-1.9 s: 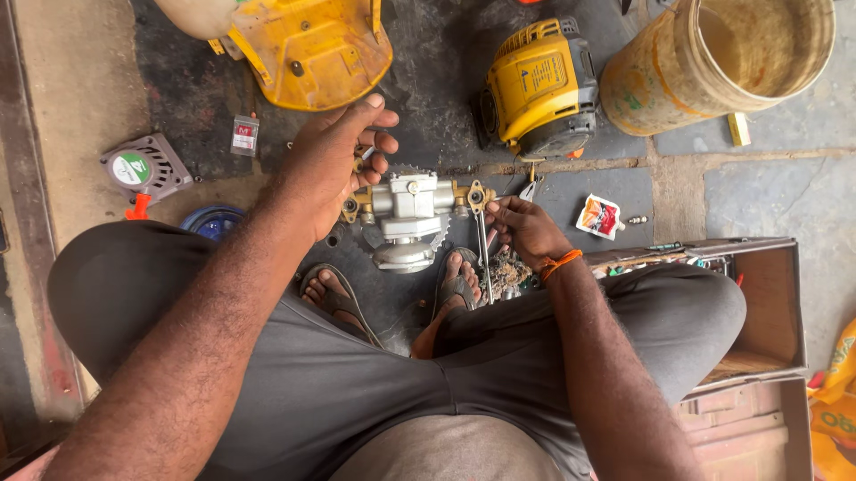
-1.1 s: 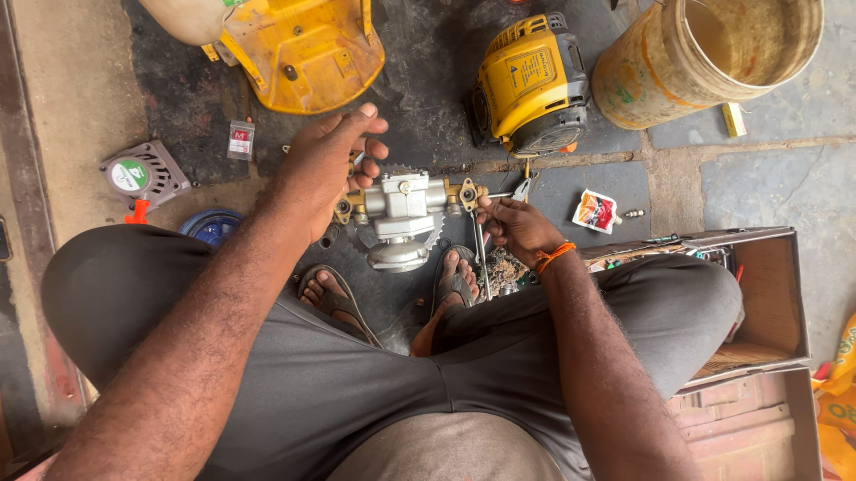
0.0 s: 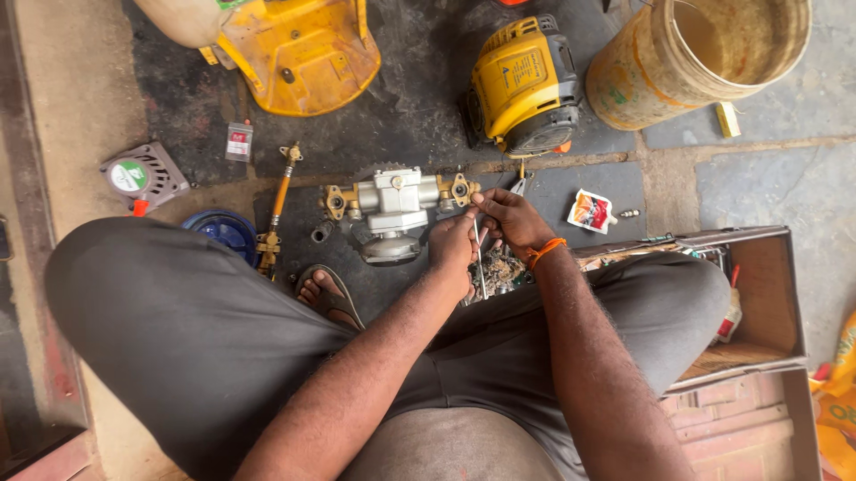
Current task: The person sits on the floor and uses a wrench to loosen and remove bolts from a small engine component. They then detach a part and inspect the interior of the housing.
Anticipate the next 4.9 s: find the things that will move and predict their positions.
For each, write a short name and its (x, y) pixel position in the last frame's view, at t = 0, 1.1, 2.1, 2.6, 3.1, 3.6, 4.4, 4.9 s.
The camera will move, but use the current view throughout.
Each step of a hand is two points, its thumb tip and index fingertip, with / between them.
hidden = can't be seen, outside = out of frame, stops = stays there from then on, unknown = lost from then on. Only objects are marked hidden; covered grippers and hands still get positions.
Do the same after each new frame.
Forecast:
long dark steel bolts: (476, 198) (566, 258) (562, 260) (533, 319) (532, 354) (540, 385) (534, 409) (534, 427)
left hand: (471, 213)/(473, 221) (556, 264)/(551, 264) (551, 270)/(548, 266) (522, 332)/(520, 326) (523, 363)/(522, 358) (529, 393)/(527, 387) (524, 415)/(524, 410) (523, 433)/(523, 428)
right hand: (479, 198)/(476, 207) (571, 259)/(566, 258) (566, 263)/(559, 269) (538, 323)/(530, 327) (537, 356)/(530, 361) (542, 385)/(538, 389) (536, 412)/(529, 414) (535, 428)/(531, 431)

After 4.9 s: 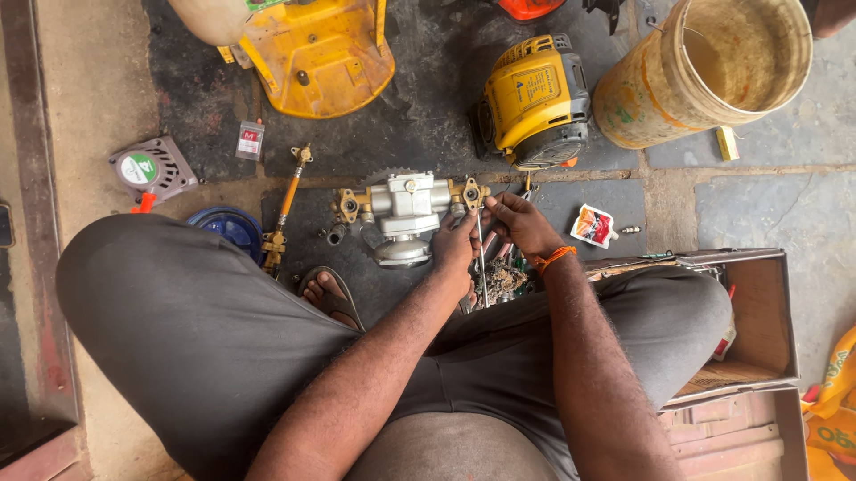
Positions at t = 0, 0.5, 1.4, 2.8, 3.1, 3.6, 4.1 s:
long dark steel bolts: (488, 202) (518, 193) (525, 200) (541, 212) (550, 210) (554, 210) (560, 214)
left hand: (475, 215)/(476, 215) (506, 206)/(506, 207) (515, 211)/(514, 210) (532, 225)/(531, 227) (539, 224)/(539, 225) (543, 223)/(541, 225) (547, 222)/(543, 224)
right hand: (489, 199)/(485, 212) (520, 196)/(516, 199) (531, 204)/(522, 207) (548, 212)/(542, 217) (553, 216)/(547, 217) (558, 210)/(549, 217) (565, 213)/(559, 218)

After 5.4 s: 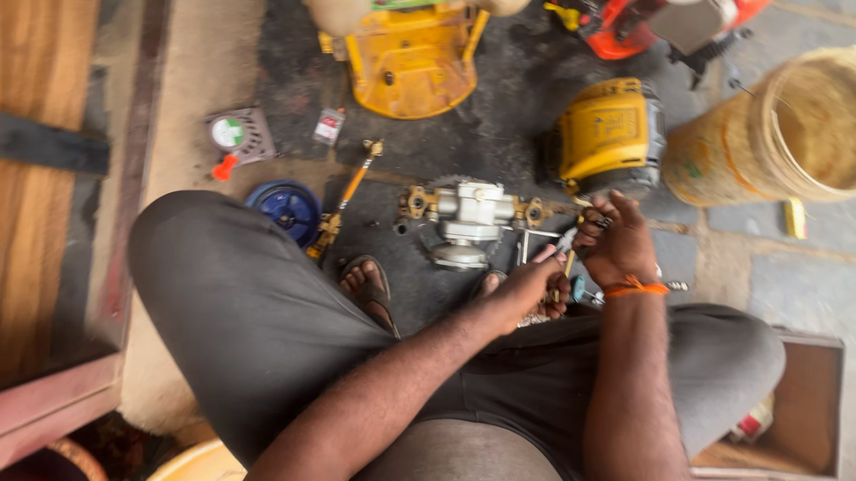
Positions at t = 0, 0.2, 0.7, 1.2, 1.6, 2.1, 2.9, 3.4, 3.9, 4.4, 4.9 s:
silver pump assembly with brass ends: (472, 218) (472, 218) (472, 218) (472, 218) (472, 218) (472, 218) (472, 218) (472, 218) (514, 230) (513, 231) (532, 220)
long dark steel bolts: (595, 220) (651, 228) (525, 241) (524, 239) (319, 205) (333, 274) (332, 284) hidden hidden hidden hidden
small brass end plate: (556, 286) (590, 286) (520, 253) (518, 251) hidden hidden (333, 288) hidden hidden hidden hidden
left hand: (561, 266)/(565, 253) (595, 264)/(604, 281) (501, 202)/(528, 212) (510, 193)/(530, 200) (319, 190)/(331, 209) (337, 276)/(326, 280) (296, 230)/(296, 230) (489, 202)/(474, 185) (486, 217)/(460, 216) (508, 245)/(503, 258) (537, 210)/(516, 164)
right hand: (621, 190)/(602, 203) (680, 190)/(652, 191) (583, 230)/(562, 197) (609, 231)/(597, 186) (662, 183)/(659, 170) (676, 201)/(677, 191) (635, 213)/(625, 203) (509, 243)/(502, 247) (499, 247)/(496, 252) (500, 185)/(506, 182) (569, 235)/(567, 228)

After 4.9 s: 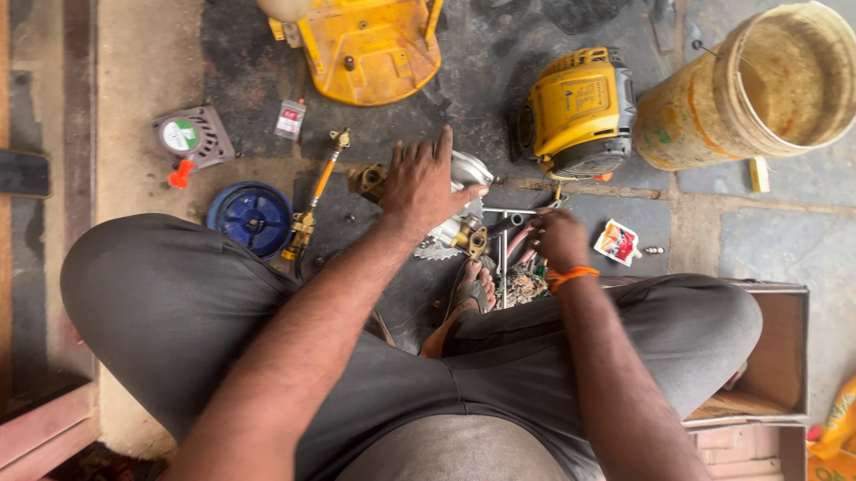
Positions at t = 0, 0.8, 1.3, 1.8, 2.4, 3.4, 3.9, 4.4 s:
silver pump assembly with brass ends: (435, 207) (445, 193) (444, 198) (458, 185) (446, 180) (466, 170) (465, 159) (473, 151)
long T-handle socket wrench: (504, 261) (504, 261) (541, 237) (644, 184) (633, 215) (618, 197) (627, 175) (618, 181)
left hand: (484, 189)/(443, 119) (478, 163)/(426, 152) (470, 166)/(418, 146) (483, 156)/(430, 133) (464, 154)/(415, 136) (485, 147)/(432, 125) (491, 131)/(436, 112) (498, 126)/(442, 108)
right hand: (536, 220)/(532, 211) (496, 245)/(534, 217) (509, 219)/(517, 244) (761, 170)/(652, 177) (725, 214)/(720, 229) (686, 205)/(689, 208) (708, 181)/(697, 176) (669, 182)/(668, 188)

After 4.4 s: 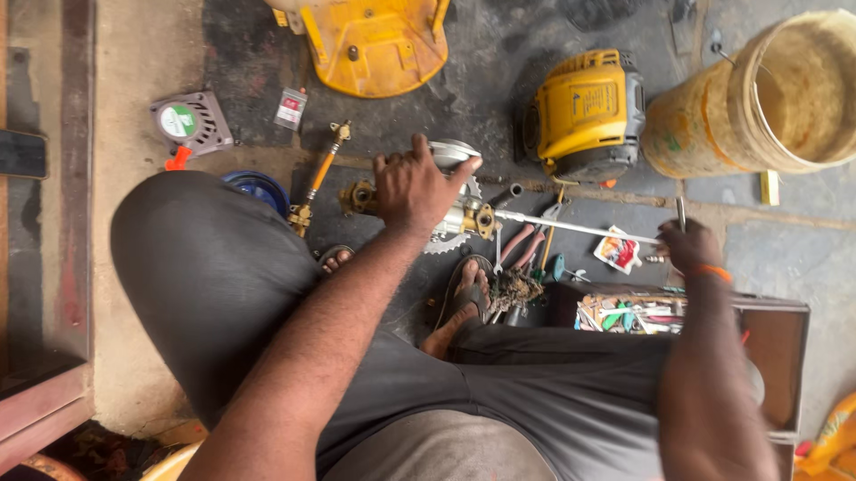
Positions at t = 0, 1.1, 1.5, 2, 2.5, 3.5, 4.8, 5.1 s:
silver pump assembly with brass ends: (432, 200) (422, 210) (429, 209) (416, 216) (412, 217) (417, 217) (420, 204) (423, 198)
long T-handle socket wrench: (602, 232) (619, 242) (608, 225) (591, 241) (608, 257) (611, 275) (602, 267) (608, 260)
left hand: (472, 162)/(412, 135) (464, 175)/(401, 144) (469, 174)/(409, 149) (457, 178)/(396, 151) (450, 183)/(394, 158) (460, 182)/(402, 161) (459, 166)/(401, 141) (465, 161)/(405, 135)
right hand: (664, 222)/(663, 227) (698, 227)/(683, 221) (733, 226)/(713, 213) (683, 237)/(658, 223) (696, 248)/(698, 244) (708, 269)/(708, 263) (686, 261)/(684, 253) (700, 228)/(691, 222)

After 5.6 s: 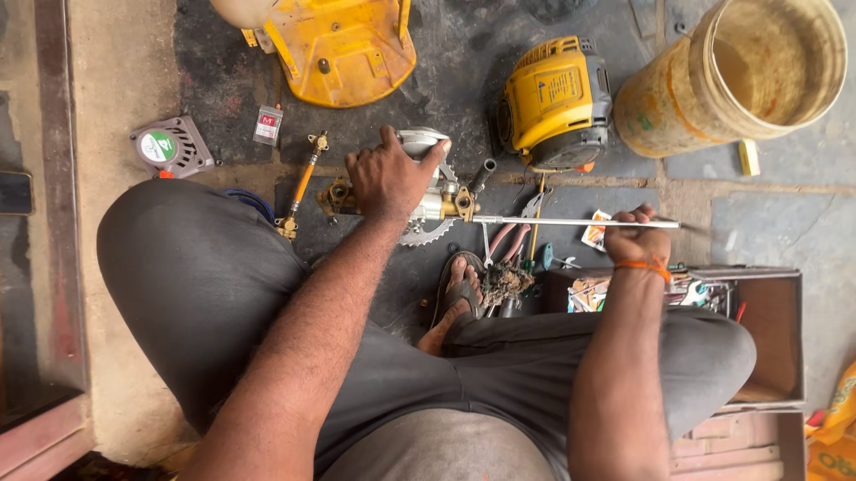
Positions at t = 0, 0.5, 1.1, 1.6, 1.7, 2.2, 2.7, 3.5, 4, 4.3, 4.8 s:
silver pump assembly with brass ends: (411, 188) (412, 192) (414, 195) (415, 199) (414, 199) (406, 200) (401, 202) (392, 205) stops
long T-handle socket wrench: (588, 222) (583, 230) (601, 253) (509, 279) (509, 277) (473, 264) stops
left hand: (445, 146)/(383, 128) (448, 149)/(387, 134) (449, 154)/(389, 136) (453, 157)/(391, 141) (452, 158)/(393, 143) (444, 157)/(384, 145) (437, 160)/(381, 147) (284, 98)/(232, 80) (350, 128)/(305, 97) (363, 132)/(314, 97) (375, 143)/(326, 109)
right hand: (656, 216)/(639, 205) (681, 205)/(670, 202) (652, 220)/(638, 214) (542, 245)/(532, 245) (547, 241)/(542, 239) (535, 225)/(526, 227) (474, 221)/(466, 241) (468, 225)/(463, 242) (479, 225)/(472, 233) (482, 219)/(475, 232) (483, 226)/(478, 232)

